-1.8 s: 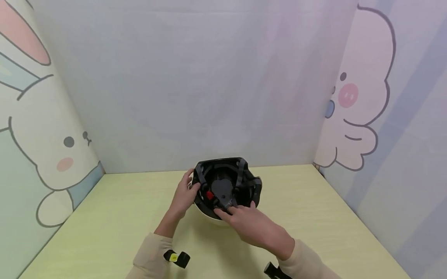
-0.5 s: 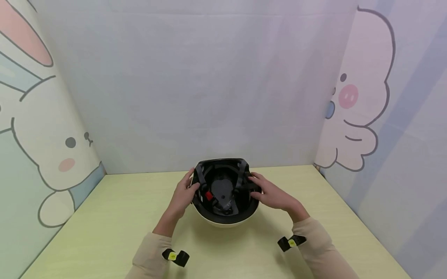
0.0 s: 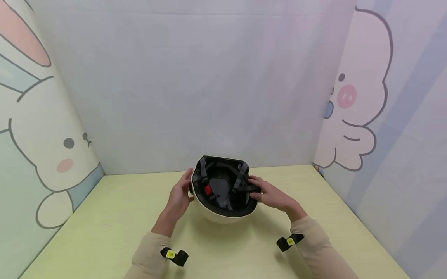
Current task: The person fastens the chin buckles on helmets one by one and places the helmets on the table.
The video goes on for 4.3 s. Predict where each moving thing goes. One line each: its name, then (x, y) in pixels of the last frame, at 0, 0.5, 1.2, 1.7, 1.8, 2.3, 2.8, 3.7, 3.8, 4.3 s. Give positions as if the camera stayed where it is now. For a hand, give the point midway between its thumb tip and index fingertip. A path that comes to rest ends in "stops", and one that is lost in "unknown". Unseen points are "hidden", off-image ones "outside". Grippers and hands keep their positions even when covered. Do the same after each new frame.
right hand: (250, 187) (248, 190) (246, 192) (243, 195) (242, 195) (238, 200) (241, 202) (237, 206) stops

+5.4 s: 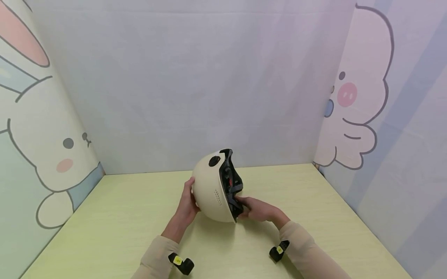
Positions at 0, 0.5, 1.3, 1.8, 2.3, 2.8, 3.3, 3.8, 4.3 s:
right hand: (236, 210) (236, 210) (238, 198) (236, 176) (223, 198) (221, 202) (224, 200) (220, 200) (220, 197)

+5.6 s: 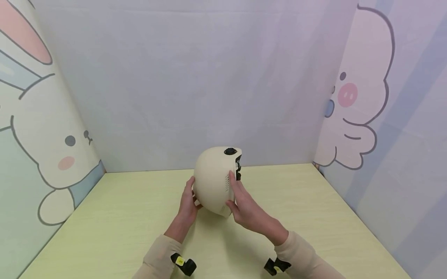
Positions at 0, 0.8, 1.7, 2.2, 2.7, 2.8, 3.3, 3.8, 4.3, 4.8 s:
cream helmet with black lining: (217, 181) (220, 180) (223, 180) (223, 181) (224, 181) (224, 181) (225, 181) (226, 182) (227, 183) (229, 184)
right hand: (228, 189) (229, 188) (236, 188) (235, 184) (236, 180) (236, 179) (236, 180) (237, 177) stops

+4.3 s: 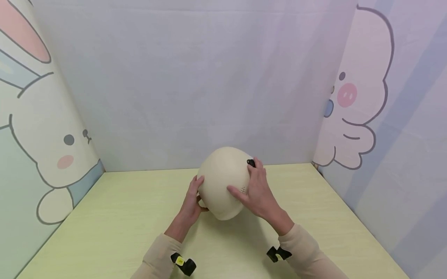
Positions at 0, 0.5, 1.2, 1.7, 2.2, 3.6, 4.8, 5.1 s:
cream helmet with black lining: (226, 183) (229, 184) (230, 186) (230, 186) (231, 187) (232, 190) (236, 194) (237, 196)
left hand: (200, 177) (201, 179) (204, 179) (203, 179) (204, 180) (207, 182) (212, 184) (214, 185)
right hand: (239, 178) (240, 175) (243, 173) (246, 171) (251, 170) (250, 174) stops

